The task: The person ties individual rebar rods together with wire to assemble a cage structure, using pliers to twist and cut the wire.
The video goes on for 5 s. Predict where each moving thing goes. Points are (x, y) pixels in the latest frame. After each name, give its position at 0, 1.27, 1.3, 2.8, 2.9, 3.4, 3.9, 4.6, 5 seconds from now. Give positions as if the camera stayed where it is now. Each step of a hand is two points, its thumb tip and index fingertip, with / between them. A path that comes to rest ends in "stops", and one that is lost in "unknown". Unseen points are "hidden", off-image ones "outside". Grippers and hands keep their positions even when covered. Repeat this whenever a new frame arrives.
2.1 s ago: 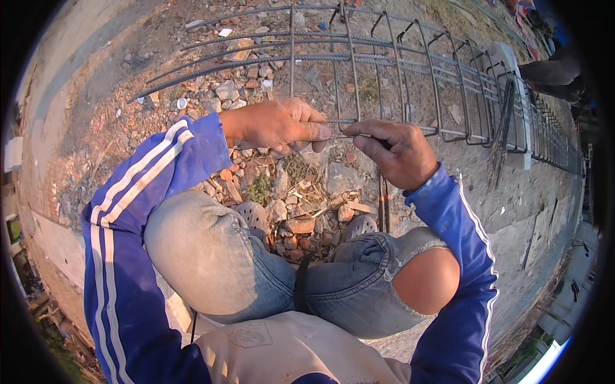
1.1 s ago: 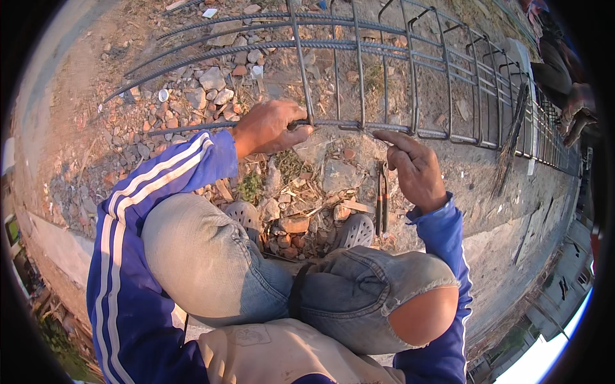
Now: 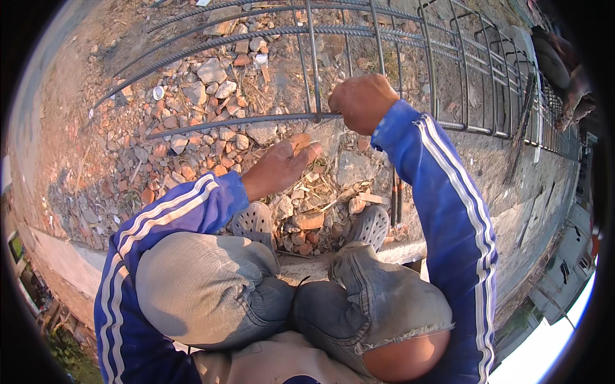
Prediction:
short piece of tie wire: (320, 125) (313, 124) (313, 124) hidden (316, 142) (319, 142) (299, 148) (318, 117) (318, 117)
left hand: (316, 152)/(311, 142) (303, 107)/(297, 107) (304, 106)/(297, 107) (332, 143)/(300, 137) (329, 129)/(298, 133) (324, 127)/(301, 133) (312, 126)/(289, 134) (203, 134)/(198, 103) (264, 44)/(235, 73)
right hand: (354, 110)/(345, 111) (319, 131)/(325, 133) (319, 131)/(325, 132) (308, 160)/(313, 163) (314, 157)/(317, 158) (327, 155)/(329, 148) (296, 165)/(286, 163) (386, 201)/(400, 188) (373, 201)/(375, 188)

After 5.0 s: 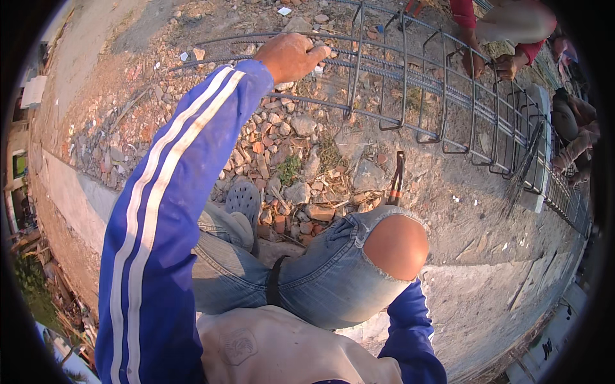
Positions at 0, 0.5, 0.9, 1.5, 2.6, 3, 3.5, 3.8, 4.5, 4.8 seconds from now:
black pliers with orange bands: (397, 184) (377, 158) (375, 146) (360, 166) (357, 158) (375, 133) (388, 117) (381, 158) (362, 152) (358, 150)
short piece of tie wire: (348, 117) (348, 117) (348, 117) (361, 122) (355, 112) (356, 112) (357, 112) (358, 112) (354, 106) (355, 107)
left hand: (326, 53)/(300, 68) (362, 111)/(375, 121) (354, 118)/(349, 122) (354, 104)/(363, 111) (376, 127)/(386, 139) (380, 108)/(373, 116) (370, 95)/(378, 104) (381, 114)/(382, 133) (370, 126)/(376, 136) (369, 125)/(372, 141)
right hand: (379, 207)/(382, 199) (375, 184)/(384, 167) (377, 176)/(388, 151) (357, 193)/(372, 169) (352, 193)/(362, 195) (388, 159)/(396, 134) (423, 127)/(421, 106) (385, 199)/(400, 189) (353, 186)/(354, 194) (343, 191)/(345, 198)

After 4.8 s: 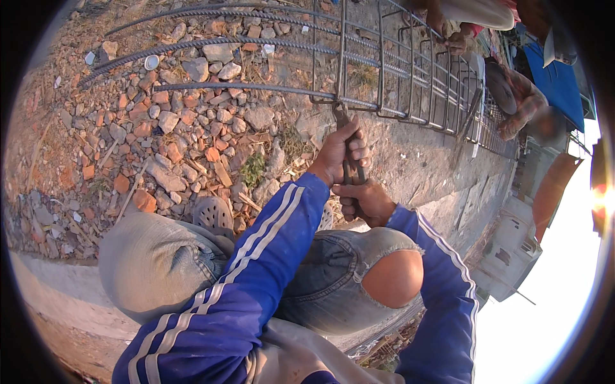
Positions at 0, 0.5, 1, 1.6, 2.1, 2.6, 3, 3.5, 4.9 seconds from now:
black pliers with orange bands: (351, 149) (378, 158) (396, 54) (292, 63) (256, 90) (307, 129) (295, 158) (306, 177) (405, 85)
left hand: (352, 118)/(359, 135) (392, 130)/(387, 144) outside unknown
right hand: (337, 189)/(339, 194) (368, 196)/(371, 199) (365, 84)/(339, 85) (287, 116)/(276, 100) (280, 122)/(277, 101) (329, 170)/(317, 146) (336, 188)/(321, 161) (343, 209)/(331, 188) (385, 135)/(376, 122)

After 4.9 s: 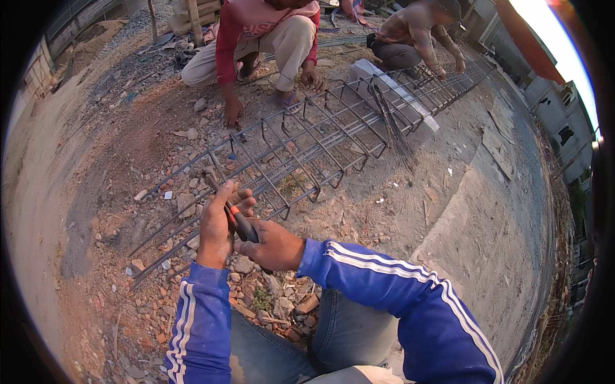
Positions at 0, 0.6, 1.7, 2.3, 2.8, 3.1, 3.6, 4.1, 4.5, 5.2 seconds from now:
black pliers with orange bands: (232, 209) (242, 228) (454, 274) (454, 179) (453, 211) (459, 206) (457, 203) (462, 198) (467, 200) (521, 54)
folded bundle of tie wire: (390, 120) (390, 120) (390, 120) (390, 120) (390, 120) (390, 120) (390, 120) (390, 120) (383, 116) (512, 45)
left hand: (226, 182)/(238, 187) (212, 190)/(199, 196) (376, 229)/(354, 233) (280, 175)/(272, 183) (323, 146)/(319, 143) (321, 150)/(316, 152) (315, 151)/(310, 150) (392, 129)/(370, 126) (387, 130)/(373, 128) (489, 72)/(480, 57)
right hand: (236, 245)/(242, 238) (247, 267)/(238, 256) (455, 298)/(454, 301) (467, 187)/(468, 192) (461, 216)/(463, 220) (465, 212)/(466, 218) (464, 207)/(465, 212) (467, 202)/(470, 206) (472, 203)/(473, 209) (534, 56)/(526, 66)

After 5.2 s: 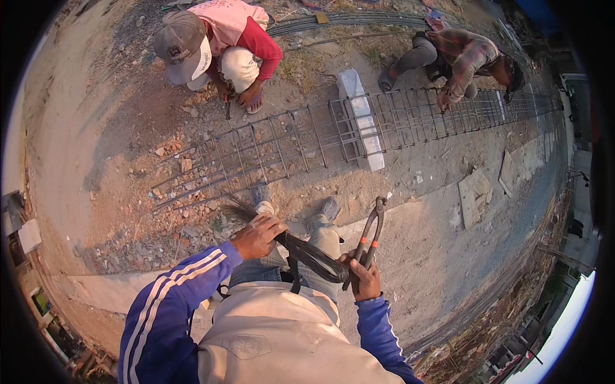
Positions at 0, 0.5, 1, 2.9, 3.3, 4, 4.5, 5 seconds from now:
black pliers with orange bands: (368, 242) (366, 258) (359, 247) (446, 267) (518, 277) (500, 308) (500, 268) (447, 237)
folded bundle of tie wire: (300, 250) (320, 254) (338, 250) (334, 233) (332, 220) (361, 138) (373, 136) (373, 136)
long thin strands of tie wire: hidden hidden hidden (399, 300) (443, 285) (458, 289) (470, 253) (427, 186)
left hand: (272, 243)/(286, 229) (302, 259)/(309, 241) (332, 264)/(333, 251) (345, 252)/(345, 242) (340, 225)/(339, 219) (393, 153)/(387, 146) (453, 244)/(449, 254) (422, 174)/(421, 160)
right hand: (354, 261)/(350, 253) (356, 302)/(358, 281) (351, 295)/(351, 279) (425, 312)/(425, 283) (489, 312)/(495, 281) (484, 318)/(488, 306) (473, 279)/(481, 268) (447, 266)/(449, 256)

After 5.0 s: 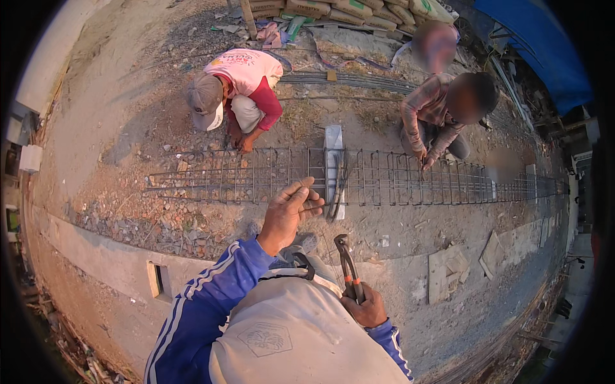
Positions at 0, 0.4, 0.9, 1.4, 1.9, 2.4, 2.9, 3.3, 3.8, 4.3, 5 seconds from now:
black pliers with orange bands: (350, 272) (340, 274) (285, 282) (267, 281) (330, 267) (344, 275) (381, 275) (332, 264) (391, 253) (386, 252) (415, 261)
long thin strands of tie wire: (312, 204) (222, 192) (156, 190) (129, 207) (115, 229) (188, 236) (228, 229) (320, 252) (319, 230) (310, 232) (315, 237)
left hand: (304, 190)/(312, 182) (205, 171)/(186, 143) (146, 185)/(142, 164) (126, 206)/(129, 199) (108, 237)/(110, 229) (159, 246)/(160, 239) (199, 240)/(204, 232) (300, 265)/(309, 263) (225, 213)/(231, 214) (206, 220)/(211, 222) (191, 216)/(197, 214)
right hand: (344, 300)/(350, 292) (329, 302)/(334, 294) (276, 311)/(281, 303) (262, 310)/(267, 303) (309, 286)/(318, 269) (340, 262)/(337, 268) (356, 272)/(352, 274) (334, 235)/(321, 239) (411, 239)/(405, 235) (405, 241)/(399, 237) (435, 250)/(427, 242)

